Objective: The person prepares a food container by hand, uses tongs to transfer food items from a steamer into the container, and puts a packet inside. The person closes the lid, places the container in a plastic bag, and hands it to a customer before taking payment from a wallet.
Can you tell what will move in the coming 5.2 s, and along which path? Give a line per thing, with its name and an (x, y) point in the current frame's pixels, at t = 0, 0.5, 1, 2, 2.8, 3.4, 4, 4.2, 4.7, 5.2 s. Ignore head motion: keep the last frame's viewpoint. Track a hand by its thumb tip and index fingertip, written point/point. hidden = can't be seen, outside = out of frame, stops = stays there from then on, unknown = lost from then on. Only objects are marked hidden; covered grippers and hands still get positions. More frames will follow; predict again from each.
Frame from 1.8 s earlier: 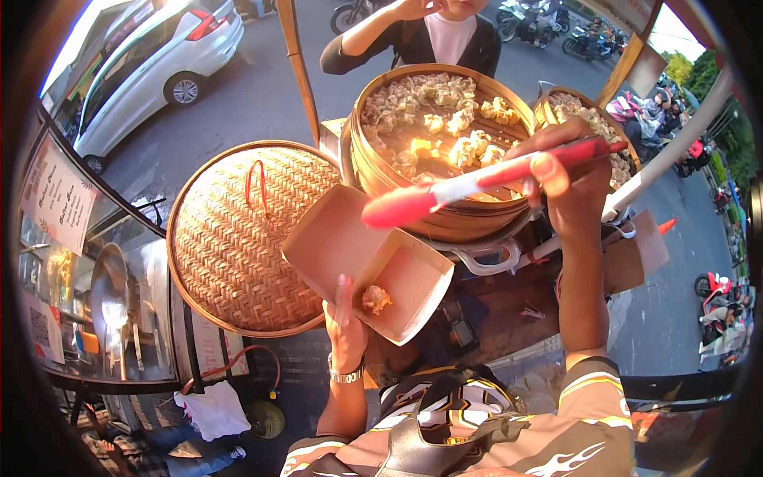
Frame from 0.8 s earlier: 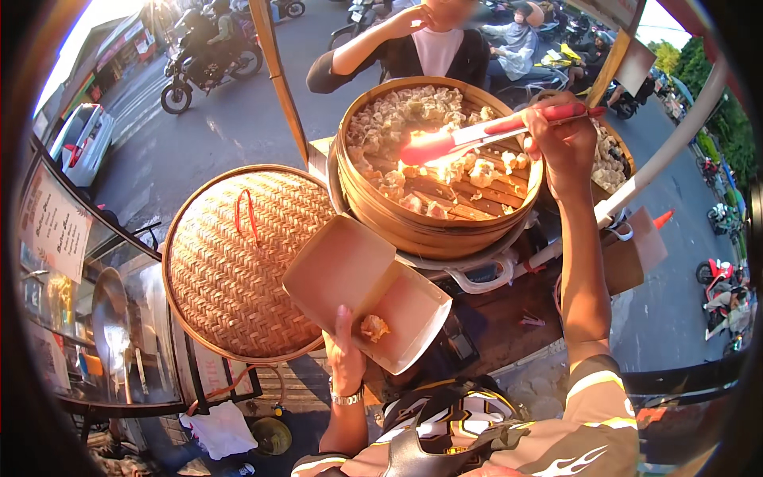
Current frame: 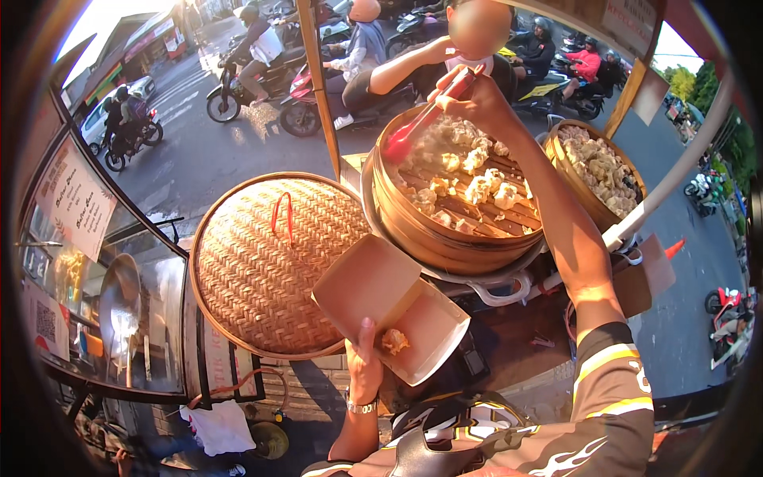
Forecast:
brown paper food box: (391, 308) (390, 300) (387, 291) (387, 299) (389, 303) (393, 312) (386, 311) (383, 311) (391, 294) (393, 297)
red and steel tongs: (429, 113) (466, 110) (514, 248) (524, 273) (576, 174) (478, 87) (452, 84) (474, 86) (526, 131) (520, 261)
orange-topped dumpling: (393, 341) (395, 335) (396, 325) (394, 333) (392, 340) (394, 346) (388, 346) (386, 345) (394, 329) (397, 332)
dark-topped dumpling: hidden (407, 140) (422, 304) (407, 318) (408, 321) (410, 329) (404, 328) (402, 328) (410, 310) (412, 315)
pale dumpling: hidden hidden hidden hidden hidden hidden hidden (446, 121) (451, 141) (429, 305)
left hand: (366, 321)/(370, 307) (366, 317)/(370, 305) (376, 314)/(367, 295) (369, 315)/(373, 299) (371, 323)/(369, 309) (377, 335)/(374, 317) (370, 333)/(361, 315) (369, 337)/(365, 321) (375, 324)/(370, 301) (377, 321)/(373, 300)
right hand: (440, 99)/(443, 87) (494, 90)/(494, 91) (558, 212)/(563, 203) (535, 274)/(550, 241) (618, 167)/(621, 171) (479, 70)/(488, 71) (444, 72)/(456, 71) (477, 69)/(484, 75) (574, 116)/(574, 121) (524, 254)/(535, 228)

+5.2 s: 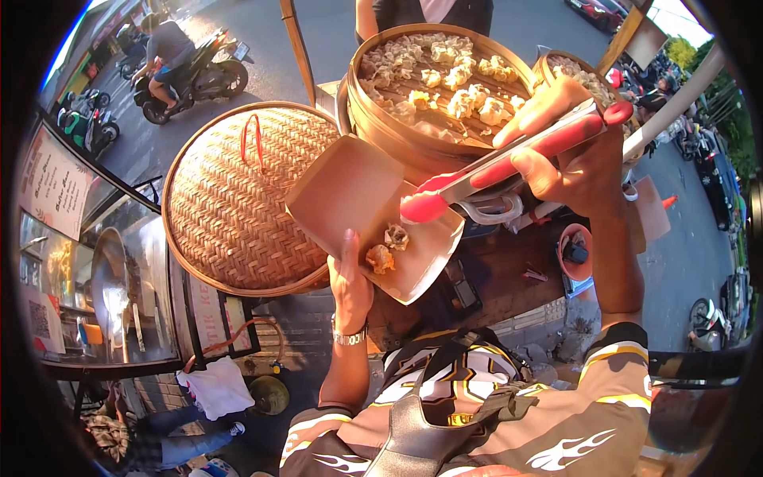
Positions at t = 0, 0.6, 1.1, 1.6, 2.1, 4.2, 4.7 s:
brown paper food box: (374, 218) (371, 225) (369, 222) (368, 217) (371, 226) (376, 230) (386, 252)
red and steel tongs: (513, 161) (544, 55) (516, 76) (517, 189) (535, 119) (527, 92) (581, 145)
orange-topped dumpling: (380, 258) (373, 265) (372, 263) (377, 257) (371, 266) (373, 272) (381, 292)
dark-topped dumpling: (396, 237) (384, 248) (381, 245) (386, 238) (383, 249) (387, 254) (396, 277)
pale dumpling: (411, 212) (395, 235) (392, 232) (395, 224) (394, 235) (400, 241) (407, 262)
white dumpling: hidden (469, 101) (465, 96) (403, 236) (395, 279) (396, 286) (404, 306)
pale dumpling: hidden hidden hidden hidden hidden (482, 98) (502, 143)
left hand: (359, 246)/(353, 223) (349, 250)/(344, 234) (353, 248)/(346, 231) (361, 237)/(361, 219) (348, 239)/(363, 230) (348, 244)/(356, 233) (357, 264)/(370, 253)
right hand: (518, 155)/(528, 124) (569, 42)/(573, 46) (531, 66)/(541, 66) (581, 149)/(581, 136) (591, 114)/(594, 103) (531, 93)/(547, 89) (638, 152)/(635, 154)

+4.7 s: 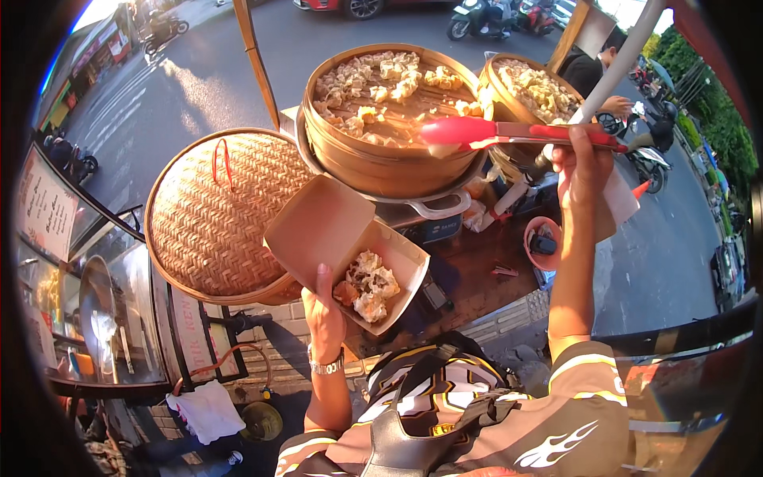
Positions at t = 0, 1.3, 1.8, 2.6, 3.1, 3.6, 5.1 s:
brown paper food box: (347, 254) (458, 308) (349, 369) (328, 374) (366, 325) (409, 306) (468, 269)
red and steel tongs: (520, 132) (593, 155) (572, 182) stops
orange-topped dumpling: (346, 292) (459, 338) (365, 392) (341, 397) hidden hidden hidden
white dumpling: (371, 306) (474, 348) (386, 391) (362, 399) hidden hidden hidden
pale dumpling: (441, 141) (487, 313) (385, 355) (363, 365) hidden hidden hidden
left hand: (320, 267)/(333, 257) (442, 323)/(443, 311) (346, 388)/(342, 371) (317, 394)/(315, 378) (348, 340)/(350, 327) (394, 333)/(393, 314) (467, 263)/(455, 262)
right hand: (574, 126)/(573, 130) (602, 153)/(611, 157) (421, 260)/(417, 254) (343, 243)/(343, 236) (334, 253)/(332, 243) (494, 258)/(493, 258) (576, 281)/(574, 280)

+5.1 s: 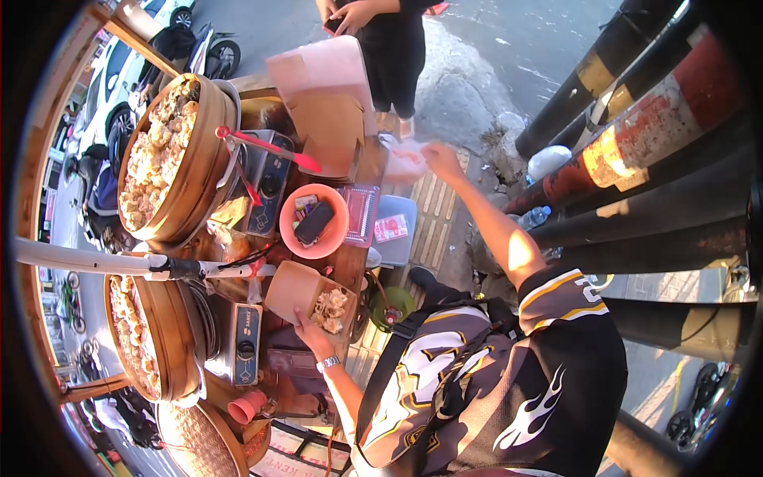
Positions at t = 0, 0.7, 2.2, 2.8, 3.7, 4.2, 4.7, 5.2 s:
brown paper food box: (310, 301) (315, 300) (318, 296) (326, 304) (326, 321) (325, 312) (319, 308) (316, 304)
orange sauce packet: (409, 156) (399, 143) (316, 312) stops
small pink stapler: (317, 287) (317, 287) (317, 287) (317, 287) (317, 287) (310, 269) (355, 262) (317, 275)
left hand: (297, 308)/(301, 304) (296, 323)/(305, 323) (299, 311)/(296, 303) (286, 300)/(292, 298) (343, 338)/(330, 327) (326, 328)/(320, 314) (301, 303)/(289, 293) (291, 283)/(285, 269)
right hand: (423, 153)/(422, 153) (405, 159)/(404, 155) (335, 284)/(331, 276) (365, 293)/(329, 298) (363, 267)/(354, 258) (311, 273)/(307, 267) (349, 251)/(342, 249) (319, 284)/(313, 264)

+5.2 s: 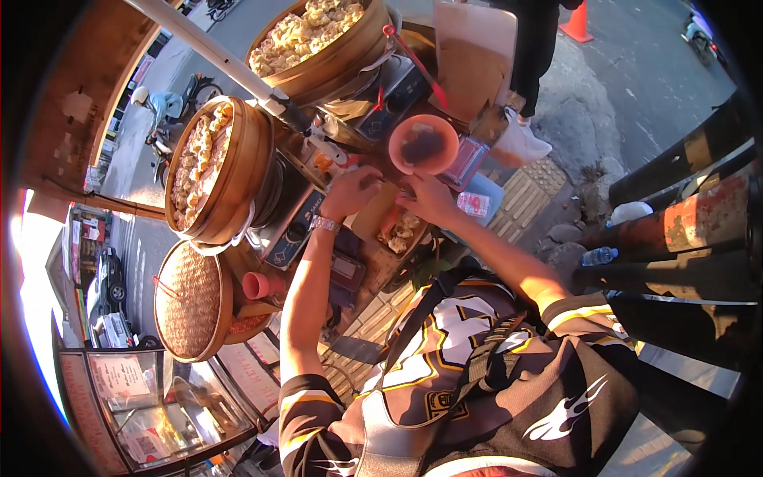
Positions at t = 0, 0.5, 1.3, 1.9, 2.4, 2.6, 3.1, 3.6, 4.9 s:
brown paper food box: (390, 217) (388, 220) (388, 219) (390, 219) (385, 213) (386, 218) (383, 233) (378, 233) (389, 232)
small pink stapler: (405, 191) (386, 187) (432, 199) hidden hidden hidden (415, 189) stops
left hand: (379, 186)/(379, 173) (378, 187)/(377, 176) (375, 198)/(367, 180) (373, 234)/(357, 217) (356, 213)/(352, 200) (360, 208)/(362, 199) (358, 237)/(363, 230) (394, 254)/(409, 243) (402, 264)/(400, 251)
right hand: (402, 201)/(405, 182) (384, 195)/(388, 181) (429, 206)/(433, 195) (401, 195)/(390, 178) (413, 203)/(397, 184) (422, 221)/(394, 198) (433, 236)/(393, 226) (393, 245)/(384, 223) (421, 248)/(427, 243)

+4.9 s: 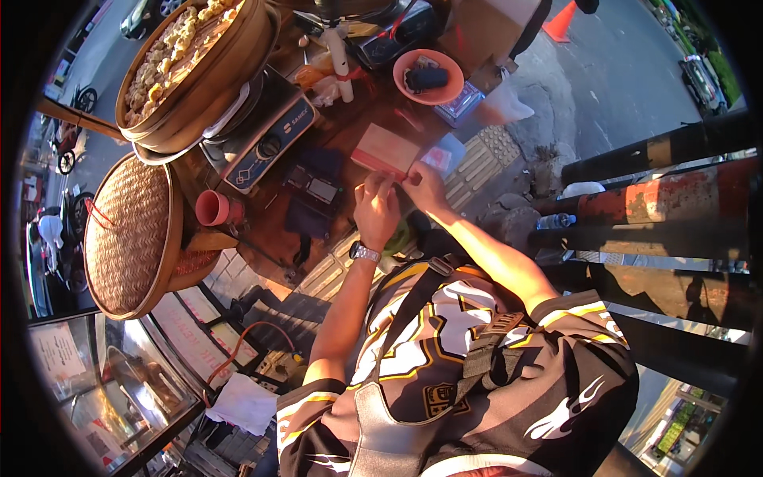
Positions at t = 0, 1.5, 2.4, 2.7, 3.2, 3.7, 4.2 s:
brown paper food box: (385, 153) (392, 139) hidden hidden hidden hidden hidden
left hand: (392, 191)/(393, 175) (434, 177)/(432, 166) (544, 154)/(541, 154) (578, 170)/(580, 170) (591, 195)/(594, 198) stops
right hand: (404, 181)/(410, 177) (493, 231)/(494, 232) (590, 199)/(591, 202) (595, 200)/(595, 202) (558, 189)/(557, 190) (552, 185)/(555, 185) (552, 185)/(555, 186)

